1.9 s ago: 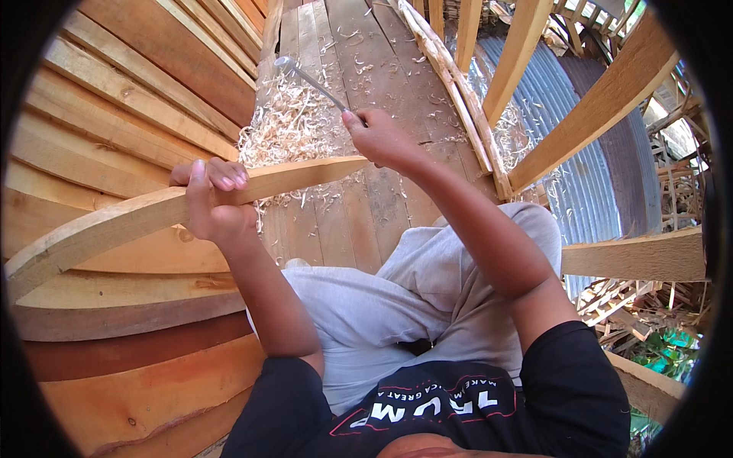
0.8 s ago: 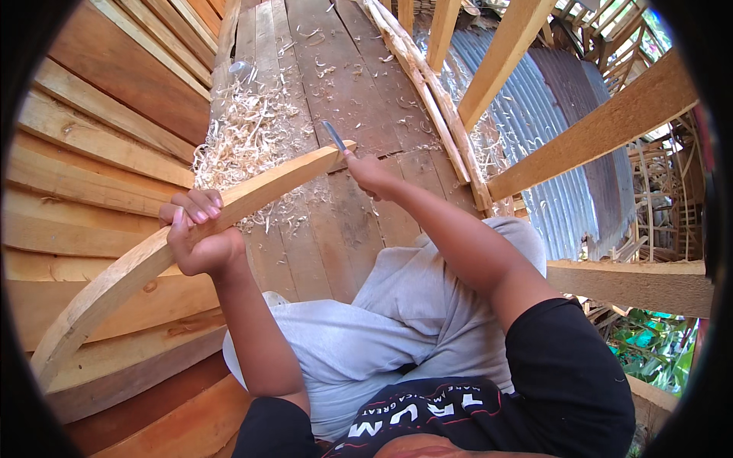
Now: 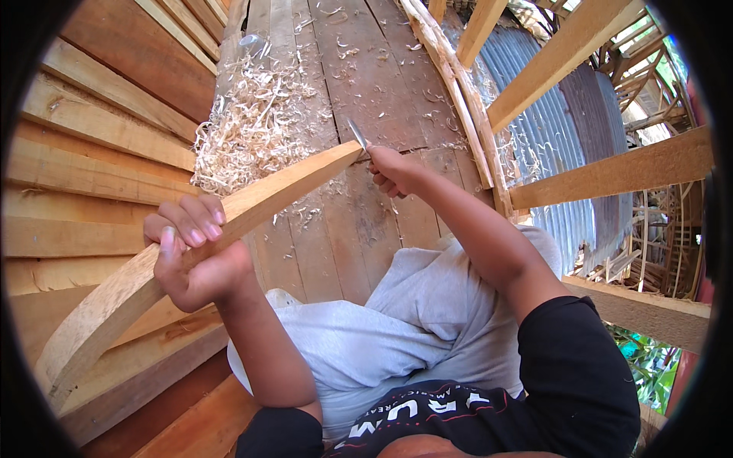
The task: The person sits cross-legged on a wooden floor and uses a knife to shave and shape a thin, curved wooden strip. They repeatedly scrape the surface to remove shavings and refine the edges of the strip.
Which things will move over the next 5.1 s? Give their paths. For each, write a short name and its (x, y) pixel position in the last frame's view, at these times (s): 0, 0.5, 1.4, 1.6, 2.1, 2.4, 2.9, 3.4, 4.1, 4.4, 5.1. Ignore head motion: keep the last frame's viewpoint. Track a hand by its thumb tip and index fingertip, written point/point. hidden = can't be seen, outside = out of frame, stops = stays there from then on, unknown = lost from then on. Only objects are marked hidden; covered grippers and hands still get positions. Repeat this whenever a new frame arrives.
curved wooden strip: (200, 235) (200, 238) (200, 237) (200, 236) (199, 236) (198, 242) (193, 241) (186, 241) (185, 246) stops
knife: (368, 150) (366, 150) (371, 154) (366, 153) (366, 152) (361, 159) (364, 156) (355, 157) (348, 160) (346, 165) (349, 159)
left hand: (164, 238)/(177, 249) (164, 239)/(176, 250) (161, 238)/(176, 251) (160, 239)/(175, 251) (158, 245)/(170, 250) (155, 247)/(168, 253) (145, 250)/(158, 257) (140, 253)/(152, 258) (140, 250)/(152, 258) (137, 251)/(150, 260) (143, 249)/(154, 256)
right hand: (369, 146)/(383, 167) (369, 146)/(377, 167) (378, 160)/(380, 171) (375, 164)/(378, 171) (371, 163)/(373, 171) (369, 161)/(368, 174) (365, 162)/(369, 175) (357, 170)/(360, 184) (356, 164)/(362, 178) (356, 169)/(359, 181) (356, 161)/(361, 175)

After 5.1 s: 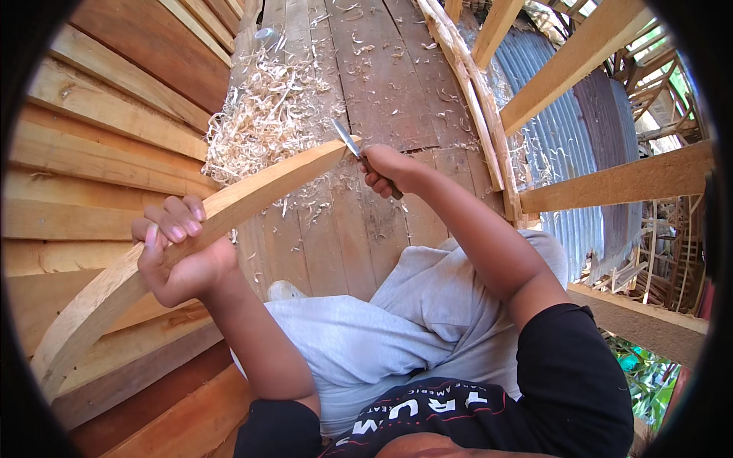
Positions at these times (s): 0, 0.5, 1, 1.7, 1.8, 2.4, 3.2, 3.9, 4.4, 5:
curved wooden strip: (189, 235) (179, 244) stops
knife: (359, 155) (382, 149) (365, 147) (356, 140) (392, 139) (359, 138) (364, 136) (339, 145) (336, 147) (329, 145)
left hand: (150, 234)/(160, 242) (174, 222)/(184, 231) (172, 226)/(183, 235) (189, 219)/(198, 229) (189, 217)/(198, 227) unknown
right hand: (365, 157)/(370, 172) (389, 153)/(385, 166) (378, 152)/(376, 165) (372, 147)/(370, 160) (390, 143)/(388, 156) (373, 144)/(373, 156) (365, 134)/(370, 162) (356, 137)/(362, 163) (360, 141)/(366, 157) (353, 141)/(357, 155)

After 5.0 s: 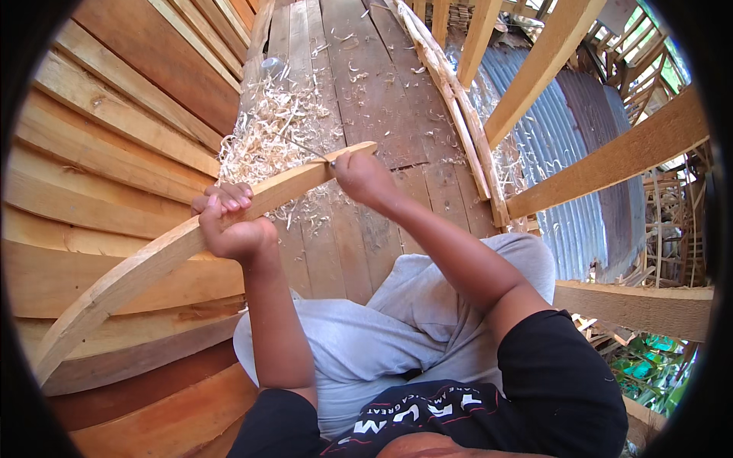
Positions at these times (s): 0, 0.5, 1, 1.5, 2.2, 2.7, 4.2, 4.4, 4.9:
curved wooden strip: (194, 236) (193, 238) (193, 232) (194, 233) (144, 258) stops
knife: (329, 161) (314, 172) (378, 153) (363, 155) (375, 148) (382, 155) (401, 159) (401, 159) (417, 161)
left hand: (211, 200)/(217, 211) (214, 195)/(217, 208) (215, 192)/(219, 205) (219, 194)/(222, 205) (231, 274)/(212, 242) (292, 419)/(273, 404) (302, 402)/(283, 392) (304, 402)/(285, 392) (295, 406)/(269, 398)
right hand: (350, 157)/(355, 170) (345, 155)/(353, 179) (370, 151)/(378, 167) (370, 159)/(375, 167) (379, 143)/(390, 161) (387, 150)/(404, 176) (406, 154)/(424, 178) (406, 155)/(423, 179) (419, 176)/(423, 184)

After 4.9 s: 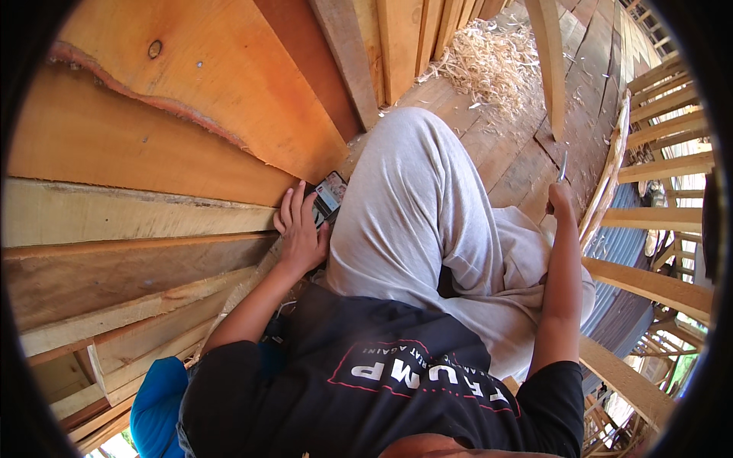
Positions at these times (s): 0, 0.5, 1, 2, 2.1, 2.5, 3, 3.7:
knife: (561, 176) (563, 165) (550, 131) stops
left hand: (325, 223)/(311, 194) (453, 92)/(409, 39) (538, 55)/(517, 12) (312, 232)/(291, 207) (310, 228)/(290, 202) (303, 220)/(284, 200) (308, 227)/(286, 208) (310, 230)/(290, 208)
right hand: (552, 184)/(549, 191) (559, 160)/(549, 171) (552, 138)/(538, 148) stops

